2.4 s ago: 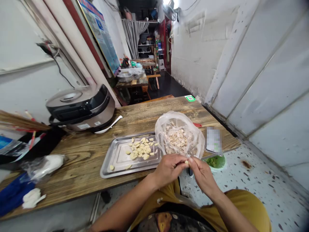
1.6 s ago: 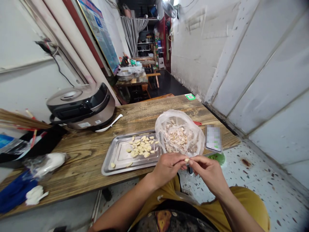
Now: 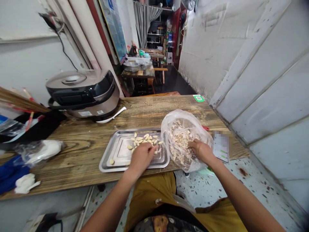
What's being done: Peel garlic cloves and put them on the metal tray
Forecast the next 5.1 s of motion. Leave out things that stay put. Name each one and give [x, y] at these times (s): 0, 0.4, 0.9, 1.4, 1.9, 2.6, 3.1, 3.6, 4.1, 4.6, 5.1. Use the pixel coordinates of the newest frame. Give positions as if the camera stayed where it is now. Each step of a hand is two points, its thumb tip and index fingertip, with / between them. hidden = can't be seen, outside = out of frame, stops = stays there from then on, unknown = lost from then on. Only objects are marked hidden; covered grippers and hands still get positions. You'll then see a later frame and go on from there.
garlic clove with papery skin: hidden [189, 144] [187, 149] [187, 151] [188, 152] [190, 152] [189, 153] [192, 151] [203, 146] [195, 147] [192, 148]
left hand: [157, 146]/[152, 154] [187, 145]/[189, 146] [188, 149]/[188, 152] [189, 152]/[189, 153] [190, 154]/[189, 153] [194, 153]/[192, 155] [192, 153]/[188, 155] [193, 150]/[188, 152] [187, 150]/[186, 151] [194, 149]/[196, 150] [192, 149]/[194, 152]
right hand: [192, 147]/[191, 149] [192, 146]/[189, 143] [190, 152]/[187, 149] [190, 153]/[188, 151] [191, 154]/[187, 152] [194, 154]/[190, 151] [194, 156]/[189, 152] [193, 152]/[191, 148] [203, 148]/[202, 145] [197, 151]/[194, 145] [197, 152]/[192, 147]

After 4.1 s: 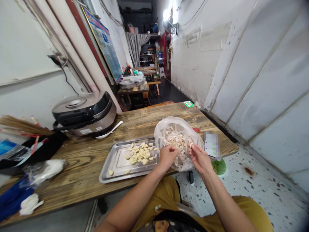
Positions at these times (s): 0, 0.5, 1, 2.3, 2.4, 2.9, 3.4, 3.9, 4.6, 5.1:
garlic clove with papery skin: [191, 145] [184, 147] [182, 148] [184, 147] [184, 147] [184, 149] [184, 149] [184, 151] [181, 148] [181, 147]
left hand: [178, 151]/[178, 152] [183, 149]/[186, 149] [181, 149]/[184, 152] [183, 149]/[185, 147] [183, 149]/[185, 146] [183, 153]/[187, 148] [182, 150]/[185, 148] [181, 156]/[186, 150] [182, 148]/[182, 148] [182, 150]/[183, 147]
right hand: [191, 146]/[191, 144] [187, 150]/[184, 146] [186, 151]/[182, 147] [185, 149]/[184, 146] [186, 150]/[184, 146] [187, 151]/[183, 150] [187, 150]/[183, 149] [185, 151]/[183, 154] [187, 149]/[185, 153] [184, 150]/[181, 145]

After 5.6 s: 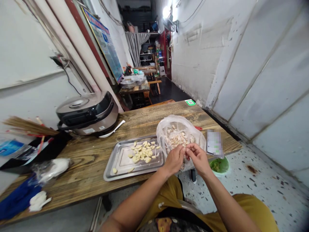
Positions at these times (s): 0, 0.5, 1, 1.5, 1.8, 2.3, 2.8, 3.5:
garlic clove with papery skin: [185, 148] [188, 152] [188, 152] [189, 150] [190, 154] [186, 152] [185, 153] [190, 149]
left hand: [184, 148]/[185, 154] [188, 152]/[185, 160] [188, 150]/[184, 159] [189, 150]/[185, 159] [190, 149]/[185, 159] [185, 151]/[182, 161] [184, 149]/[181, 160] [184, 160]/[191, 153]
right hand: [186, 148]/[187, 149] [190, 150]/[189, 158] [189, 152]/[188, 160] [191, 150]/[191, 160] [194, 151]/[191, 160] [188, 155]/[185, 152] [188, 156]/[185, 152] [191, 153]/[191, 148]

